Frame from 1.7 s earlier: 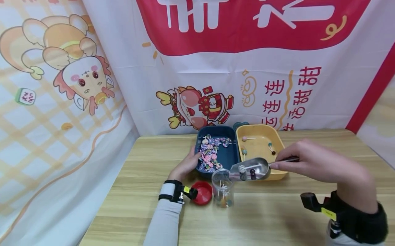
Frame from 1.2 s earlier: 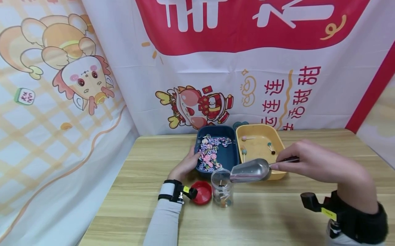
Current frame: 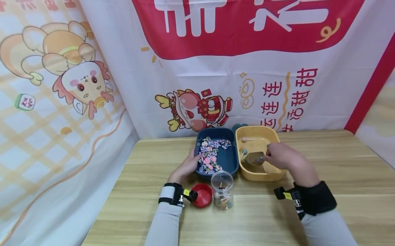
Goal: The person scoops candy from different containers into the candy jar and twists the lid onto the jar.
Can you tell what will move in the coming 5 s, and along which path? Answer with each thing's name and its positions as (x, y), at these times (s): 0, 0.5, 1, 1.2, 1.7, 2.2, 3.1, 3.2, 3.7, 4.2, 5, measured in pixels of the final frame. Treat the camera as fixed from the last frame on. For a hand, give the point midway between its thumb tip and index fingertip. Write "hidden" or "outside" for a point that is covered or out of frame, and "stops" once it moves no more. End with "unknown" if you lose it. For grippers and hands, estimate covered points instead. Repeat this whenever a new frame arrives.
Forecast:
metal scoop: (255, 159) (253, 151) (252, 146) (252, 145) (251, 144) (250, 143) (250, 137) (250, 134) (250, 139) (251, 171) (259, 169)
bunch of colorful ball lollipops: hidden (245, 145) (245, 141) (245, 141) (245, 141) (244, 140) (246, 133) (246, 131) (244, 137) (244, 175) (223, 194)
right hand: (262, 161) (258, 156) (256, 153) (256, 153) (255, 155) (255, 156) (254, 151) (255, 148) (264, 151) (264, 173) (271, 171)

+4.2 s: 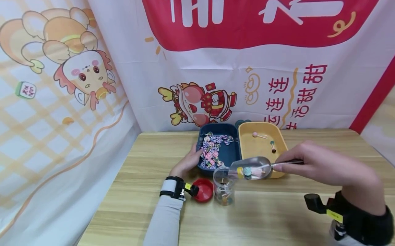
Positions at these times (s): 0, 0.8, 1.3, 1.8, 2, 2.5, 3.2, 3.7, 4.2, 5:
metal scoop: (256, 168) (263, 167) (273, 157) (278, 161) (278, 146) (279, 156) (266, 141) (259, 138) (251, 132) (255, 169)
bunch of colorful ball lollipops: (248, 172) (226, 191) hidden hidden hidden hidden hidden hidden hidden hidden
right hand: (269, 171) (276, 169) (282, 153) (283, 151) (284, 143) (287, 149) (270, 152) (260, 153) (261, 149) (272, 164)

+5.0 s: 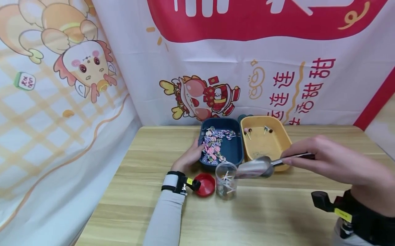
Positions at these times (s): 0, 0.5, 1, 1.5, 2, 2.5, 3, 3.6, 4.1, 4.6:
metal scoop: (259, 167) (275, 159) (258, 145) (258, 137) (257, 135) (261, 138) (272, 140) (260, 133) (258, 135) (254, 128)
pink ball lollipop: (246, 130) (246, 130) (246, 130) (246, 130) (250, 127) (255, 132) stops
right hand: (278, 162) (281, 155) (264, 150) (263, 146) (264, 149) (267, 149) (278, 147) (265, 150) (264, 149) (265, 138)

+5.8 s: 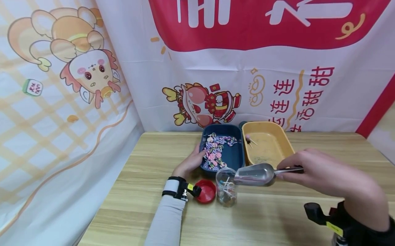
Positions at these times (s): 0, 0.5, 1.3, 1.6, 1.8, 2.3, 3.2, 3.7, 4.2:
metal scoop: (259, 174) (272, 162) (267, 151) (269, 148) (265, 146) (257, 142) (255, 140) (256, 137) (260, 123)
pink ball lollipop: (248, 139) (248, 139) (248, 139) (248, 139) (248, 139) (249, 134) (248, 133) (248, 130) (247, 114)
right hand: (271, 180) (284, 167) (273, 156) (276, 153) (272, 151) (264, 153) (261, 153) (262, 150) (267, 134)

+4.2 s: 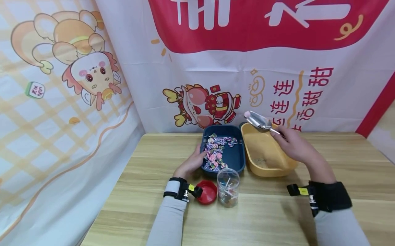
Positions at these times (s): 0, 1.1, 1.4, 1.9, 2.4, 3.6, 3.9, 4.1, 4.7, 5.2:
metal scoop: (260, 123) (260, 171) (260, 173) (257, 161) (233, 158) (217, 160) (218, 158) (218, 156) (225, 139) (236, 125)
pink ball lollipop: (247, 114) (250, 171) (241, 180) (226, 195) stops
bunch of pink and swirl lollipops: hidden hidden hidden hidden hidden (207, 158) (207, 156) (209, 153) (214, 136) (240, 129)
right hand: (267, 134) (273, 171) (272, 174) (268, 164) (238, 156) (227, 163) (228, 161) (229, 160) (235, 147) (253, 138)

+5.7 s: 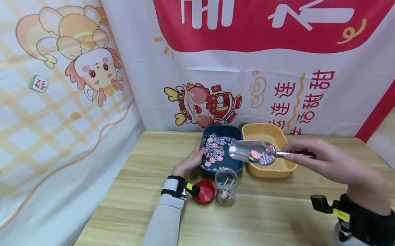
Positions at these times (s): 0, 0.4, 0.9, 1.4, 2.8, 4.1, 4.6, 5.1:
metal scoop: (258, 152) (260, 173) (261, 169) (248, 156) (216, 155) (235, 121) (252, 134) (256, 166)
bunch of pink and swirl lollipops: (262, 157) (252, 177) (224, 187) stops
bunch of rainbow swirl lollipops: hidden hidden hidden hidden (210, 153) (240, 126) (259, 139) (262, 169)
right hand: (278, 157) (277, 172) (278, 168) (260, 158) (226, 159) (251, 133) (273, 142) (276, 166)

